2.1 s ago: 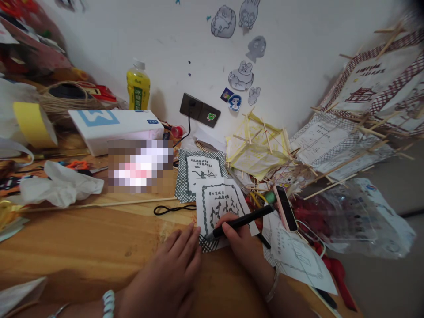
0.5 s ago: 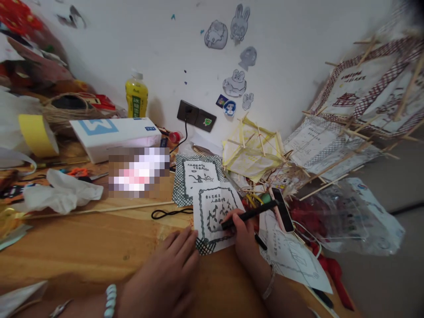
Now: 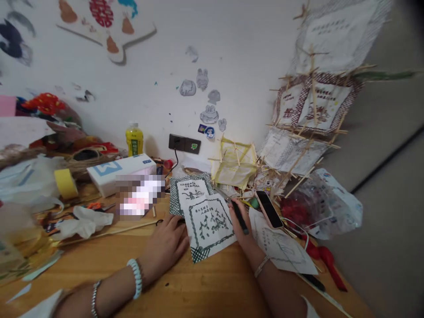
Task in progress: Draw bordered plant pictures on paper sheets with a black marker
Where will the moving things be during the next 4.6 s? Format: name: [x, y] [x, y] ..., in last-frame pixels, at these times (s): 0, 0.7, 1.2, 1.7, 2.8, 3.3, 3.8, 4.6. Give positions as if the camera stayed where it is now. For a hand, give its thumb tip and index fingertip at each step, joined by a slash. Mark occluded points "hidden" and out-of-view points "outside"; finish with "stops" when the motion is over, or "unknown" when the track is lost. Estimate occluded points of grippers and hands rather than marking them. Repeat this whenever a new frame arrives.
black marker: [240, 217] [223, 225] [219, 226] [220, 226] [244, 220] [240, 232] [246, 222] [253, 217]
paper sheet with leafy plant drawing and partly hatched border: [210, 226] [210, 226] [214, 223] [215, 223] [210, 216] [208, 207] [213, 207] [216, 206]
left hand: [189, 235]/[190, 231] [198, 214]/[191, 205] [218, 225]/[213, 222] [215, 220]/[215, 222] [193, 202]/[196, 204] [188, 194]/[187, 199] [190, 198]/[191, 203] [195, 198]/[193, 205]
right hand: [233, 207]/[231, 198] [221, 212]/[218, 201] [217, 218]/[215, 202] [219, 218]/[216, 202] [232, 208]/[230, 198] [227, 215]/[226, 203] [231, 206]/[229, 202] [240, 202]/[237, 203]

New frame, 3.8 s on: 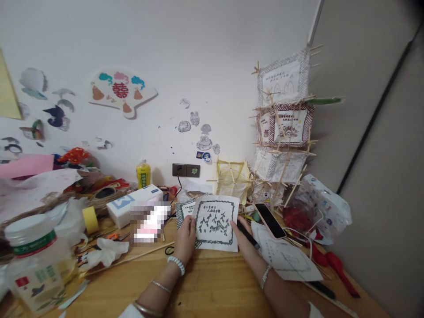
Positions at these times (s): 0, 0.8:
right hand: [232, 222]/[231, 218] [240, 217]/[238, 218]

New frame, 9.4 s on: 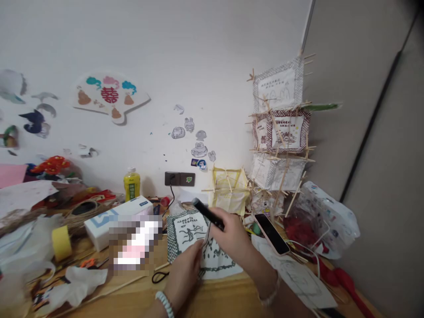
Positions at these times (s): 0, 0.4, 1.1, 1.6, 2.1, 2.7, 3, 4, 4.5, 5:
black marker: [209, 215] [223, 206] [235, 201] [239, 208] [217, 233] [228, 212] [231, 205] [202, 229] [221, 232] [242, 260]
paper sheet with leafy plant drawing and partly hatched border: [217, 254] [216, 241] [224, 242] [225, 257] [230, 294] [220, 229] [207, 239] [191, 275] [188, 278] [187, 277]
right hand: [212, 230]/[203, 214] [225, 214]/[223, 216] [236, 209]/[234, 210] [242, 217]/[241, 222] [223, 243]/[221, 243] unknown

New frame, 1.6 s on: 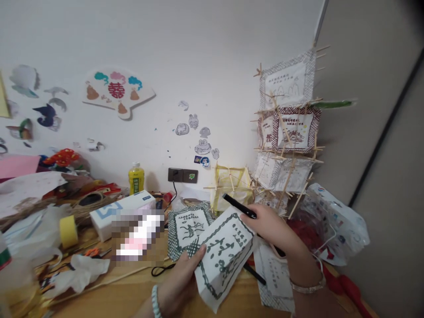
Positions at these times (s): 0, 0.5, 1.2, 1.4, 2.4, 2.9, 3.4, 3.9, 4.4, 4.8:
black marker: [240, 207] [217, 231] [228, 210] [232, 203] [202, 226] [220, 230] [241, 260] [238, 259] [236, 264] [238, 263]
paper sheet with leafy plant drawing and partly hatched border: [223, 255] [227, 293] [220, 227] [206, 236] [189, 270] stops
left hand: [207, 246]/[214, 243] [216, 261]/[219, 256] [199, 245]/[198, 249] [185, 225]/[185, 233] [189, 232]/[193, 233] [189, 239]/[187, 221] [204, 297]/[216, 260] [203, 291]/[216, 256] stops
right hand: [242, 216]/[241, 221] [223, 242]/[221, 241] unknown

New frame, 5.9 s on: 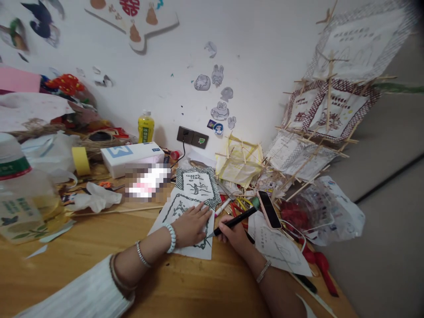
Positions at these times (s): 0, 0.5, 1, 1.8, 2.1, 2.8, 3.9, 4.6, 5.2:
black marker: [235, 222] [234, 221] [236, 218] [238, 217] [248, 218] [236, 223] stops
paper sheet with leafy plant drawing and partly hatched border: [186, 225] [186, 226] [187, 226] [186, 226] [185, 229] [185, 232] [185, 237] stops
left hand: [201, 235]/[212, 213] [202, 235]/[212, 214] [200, 233]/[212, 215] [200, 234]/[212, 215] [201, 227]/[213, 216] [206, 232]/[198, 228] [205, 235]/[198, 233] stops
right hand: [217, 223]/[220, 228] [218, 225]/[220, 229] [219, 220]/[221, 226] [224, 216]/[224, 222] [235, 212]/[230, 209] [215, 227]/[215, 231] [215, 226]/[215, 232] [215, 230]/[217, 237] [215, 226]/[215, 231]

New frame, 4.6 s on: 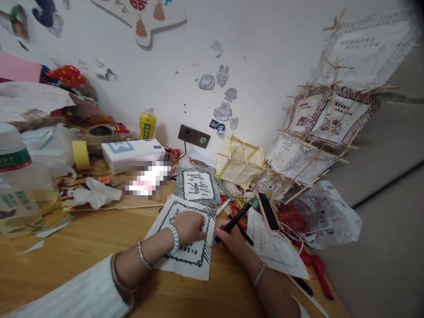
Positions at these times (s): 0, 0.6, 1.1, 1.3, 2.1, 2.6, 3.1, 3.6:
paper sheet with leafy plant drawing and partly hatched border: [184, 237] [184, 236] [184, 236] [184, 236] [184, 236] [182, 241] [183, 241] [180, 248]
right hand: [215, 230]/[217, 237] [215, 227]/[214, 232] [215, 228]/[219, 237] [217, 224]/[218, 231] [218, 225]/[220, 232] [215, 225]/[215, 229] [220, 224]/[222, 231] [215, 225]/[215, 230]

